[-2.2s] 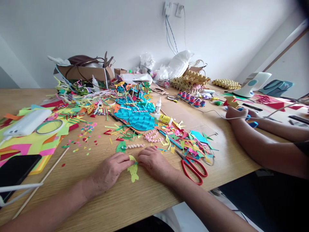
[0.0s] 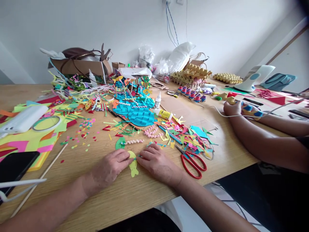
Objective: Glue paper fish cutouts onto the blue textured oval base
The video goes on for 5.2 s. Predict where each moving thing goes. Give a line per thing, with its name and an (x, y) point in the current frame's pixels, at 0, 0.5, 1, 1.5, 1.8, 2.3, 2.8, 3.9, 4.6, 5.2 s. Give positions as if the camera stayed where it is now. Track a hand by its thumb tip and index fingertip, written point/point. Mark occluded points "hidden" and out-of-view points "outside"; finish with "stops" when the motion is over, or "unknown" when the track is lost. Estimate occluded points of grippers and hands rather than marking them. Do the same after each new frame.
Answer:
yellow paper fish with teal pipe cleaner coil: (133, 164) (133, 164) (133, 163) (132, 164) (132, 164) (132, 164) (132, 164) (131, 165) (106, 175) (73, 171)
left hand: (129, 163)/(136, 161) (126, 161)/(135, 160) (128, 162)/(135, 162) (116, 159)/(129, 160) (117, 157)/(126, 158) (117, 151)/(124, 150) (115, 152)/(124, 151) (130, 154)/(129, 158) (109, 163)/(105, 168) (68, 157)/(72, 157)
right hand: (140, 162)/(139, 161) (141, 161)/(138, 161) (140, 162)/(139, 162) (140, 162)/(141, 162) (141, 160)/(137, 160) (143, 154)/(138, 156) (133, 152)/(128, 151) (142, 152)/(137, 148) (129, 161)/(123, 163) (98, 159)/(91, 157)

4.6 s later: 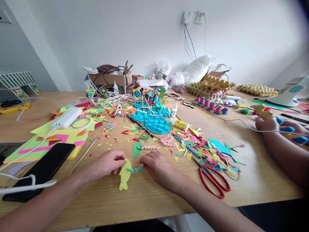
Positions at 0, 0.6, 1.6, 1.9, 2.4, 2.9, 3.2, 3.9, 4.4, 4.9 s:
yellow paper fish with teal pipe cleaner coil: (125, 174) (98, 165) (96, 163) stops
left hand: (128, 163)/(124, 167) (97, 152)/(98, 153) (90, 162)/(100, 160) (88, 162)/(100, 160) (88, 161)/(101, 160) (87, 162)/(102, 162) (89, 162)/(103, 160) (86, 163)/(101, 162) (88, 161)/(103, 161) (89, 161)/(102, 159)
right hand: (146, 164)/(140, 166) (118, 158)/(113, 156) (105, 163)/(106, 163) (105, 161)/(105, 161) (104, 164)/(106, 163) (104, 161)/(104, 161) (103, 164)/(106, 163) (105, 160)/(104, 161) (105, 162)/(107, 162) (106, 162)/(108, 162)

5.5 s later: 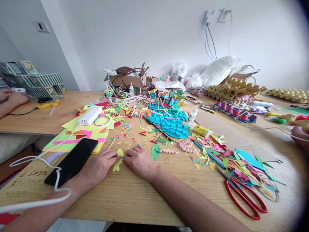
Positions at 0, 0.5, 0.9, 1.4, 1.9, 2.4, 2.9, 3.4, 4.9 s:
left hand: (114, 159)/(123, 159) (111, 159)/(122, 159) (113, 159)/(122, 159) (107, 159)/(118, 157) (110, 158)/(118, 155) (110, 151)/(113, 147) (116, 148)/(114, 150) (160, 153)/(160, 153) (162, 123)/(162, 119)
right hand: (125, 161)/(128, 161) (126, 161)/(127, 161) (126, 162)/(127, 162) (127, 159)/(126, 160) (132, 152)/(124, 149) (134, 148)/(128, 148) (134, 155)/(127, 155) (185, 155)/(176, 154) (192, 129)/(192, 127)

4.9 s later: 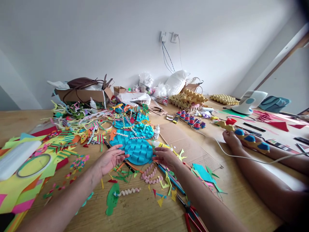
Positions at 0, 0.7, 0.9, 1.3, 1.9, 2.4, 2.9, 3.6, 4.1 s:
blue woven paper oval base: (139, 151) (139, 150) (139, 149) (144, 138) (157, 140) (168, 147) (169, 153) (166, 180) outside
left hand: (122, 152)/(123, 145) (120, 152)/(121, 147) (119, 152)/(120, 146) (119, 151)/(120, 147) (121, 164)/(124, 164) (116, 162)/(122, 158) (119, 165)/(124, 159) (123, 176)/(126, 164) outside/(123, 202)
right hand: (154, 153)/(154, 149) (150, 152)/(155, 147) (153, 151)/(158, 146) (158, 144)/(162, 139) (173, 151)/(175, 143) (187, 162)/(187, 150) (190, 167)/(190, 154) (193, 196)/(192, 177) outside/(178, 225)

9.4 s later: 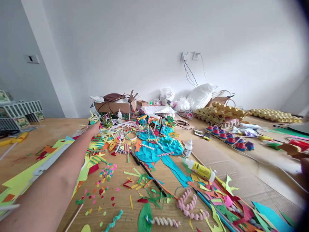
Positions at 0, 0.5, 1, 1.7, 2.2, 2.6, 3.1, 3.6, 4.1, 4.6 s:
red striped paper fish with light blue coil: hidden hidden (91, 113) (154, 157) (165, 184) (171, 215) outside (167, 229) (179, 222) (184, 222)
left hand: (103, 126)/(102, 123) (99, 125)/(97, 123) (96, 113)/(93, 110) (159, 161)/(159, 143) (173, 182)/(177, 161) (164, 213)/(162, 172) outside outside (179, 226)/(187, 230) (188, 231)/(188, 230)

